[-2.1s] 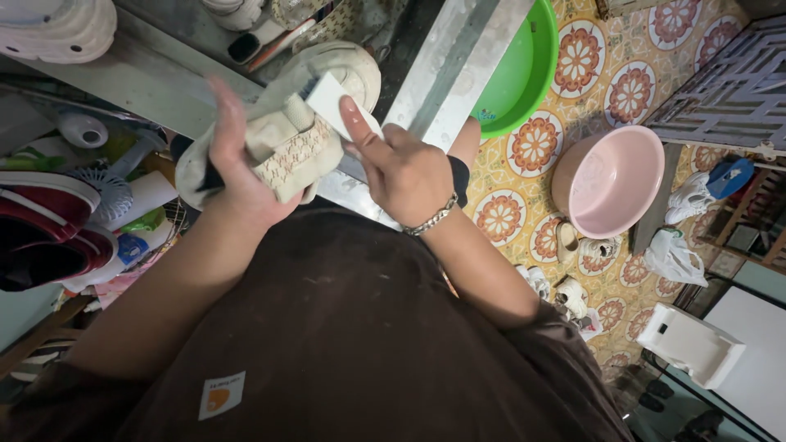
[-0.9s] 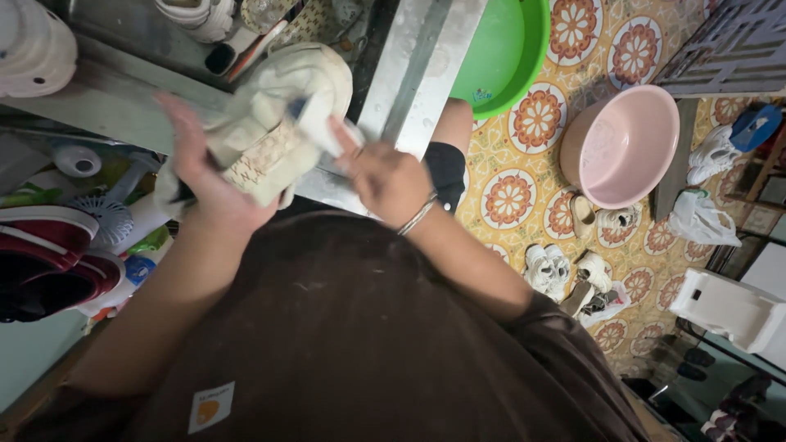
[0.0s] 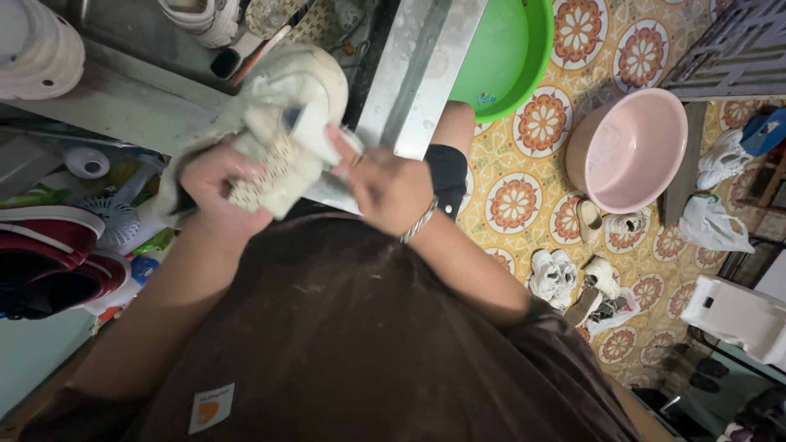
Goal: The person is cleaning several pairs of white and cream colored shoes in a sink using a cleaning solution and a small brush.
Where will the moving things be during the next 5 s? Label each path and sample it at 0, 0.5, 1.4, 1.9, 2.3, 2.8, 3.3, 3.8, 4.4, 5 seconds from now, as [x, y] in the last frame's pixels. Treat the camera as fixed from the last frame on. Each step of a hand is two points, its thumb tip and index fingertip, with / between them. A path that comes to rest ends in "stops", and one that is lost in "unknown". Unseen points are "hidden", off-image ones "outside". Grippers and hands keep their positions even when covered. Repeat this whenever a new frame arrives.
cream sneaker with NY logo: [264, 128] [247, 144] [262, 149] [295, 139] [291, 122] [294, 136] [302, 140] [305, 142] [313, 150] [309, 140]
white scrub brush with blue bristles: [314, 133] [377, 67] [394, 89] [348, 126] [305, 132] [356, 106] [347, 117] [334, 142] [372, 119] [362, 127]
left hand: [254, 158]/[255, 157] [307, 205]/[313, 199] [327, 201]/[328, 150] [287, 185]/[313, 161] [313, 146]/[314, 111] [287, 182]/[320, 127] [302, 191]/[342, 133] [301, 197]/[344, 141] [305, 206]/[348, 153] [283, 190]/[337, 125]
right hand: [352, 156]/[347, 117] [381, 125]/[377, 97] [394, 137]/[394, 116] [377, 155]/[376, 110] [339, 182]/[334, 137] [368, 158]/[363, 130] [368, 162]/[359, 131] [373, 169]/[364, 147] [396, 163]/[379, 136] [387, 166]/[377, 139]

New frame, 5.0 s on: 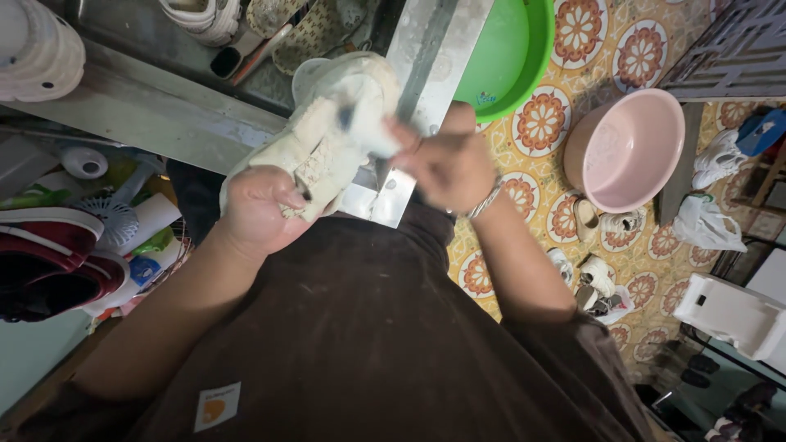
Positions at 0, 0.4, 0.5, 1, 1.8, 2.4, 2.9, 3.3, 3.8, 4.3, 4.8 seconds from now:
cream sneaker with NY logo: [313, 139] [316, 127] [318, 129] [321, 130] [323, 130] [323, 129] [321, 124] [230, 87] [171, 79] [162, 82] [198, 113]
white scrub brush with blue bristles: [367, 125] [344, 169] [374, 128] [379, 132] [382, 130] [352, 178] [353, 154] [425, 20] [391, 24] [352, 28] [308, 33]
left hand: [288, 190]/[342, 123] [274, 189]/[334, 119] [275, 188]/[336, 118] [277, 190]/[338, 122] [282, 191]/[341, 120] [280, 191]/[340, 120] [275, 186]/[336, 115] [189, 158]/[214, 82] [141, 152]/[161, 65] [136, 156]/[158, 66] [231, 117]/[235, 70]
right hand: [392, 164]/[382, 137] [390, 181]/[378, 179] [395, 171]/[387, 147] [395, 178]/[385, 144] [398, 175]/[395, 148] [399, 185]/[383, 161] [387, 182]/[382, 154] [427, 72]/[437, 29] [293, 87]/[296, 81] [292, 79]/[294, 76] [357, 94]/[335, 40]

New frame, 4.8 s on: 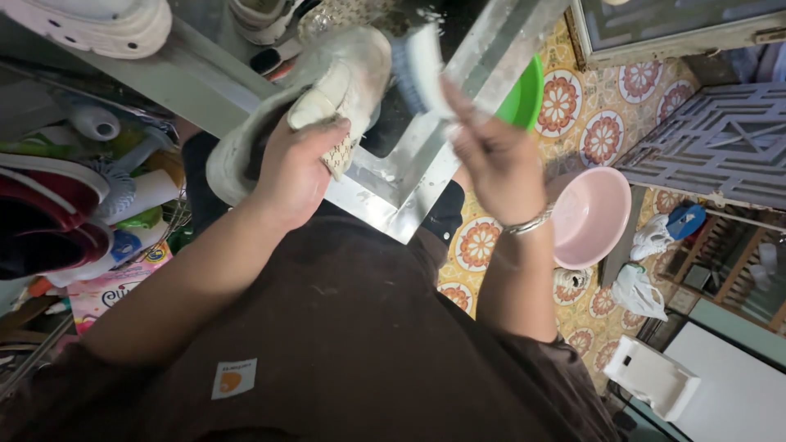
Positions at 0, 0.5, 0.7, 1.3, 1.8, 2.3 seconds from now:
cream sneaker with NY logo: [305, 113] [314, 122] [321, 125] [320, 129] [323, 133] [328, 133]
white scrub brush with blue bristles: [421, 71] [340, 136] [374, 111] [357, 127] [368, 112] [367, 129]
left hand: [336, 123]/[346, 84] [353, 153]/[369, 118] [350, 163]/[369, 119] [350, 171]/[368, 125] [352, 179]/[371, 138] [354, 180]/[378, 135]
right hand: [446, 129]/[442, 82] [372, 177]/[368, 133] [383, 160]/[383, 120] [383, 171]/[380, 147] [384, 165]/[379, 129] [387, 170]/[385, 132]

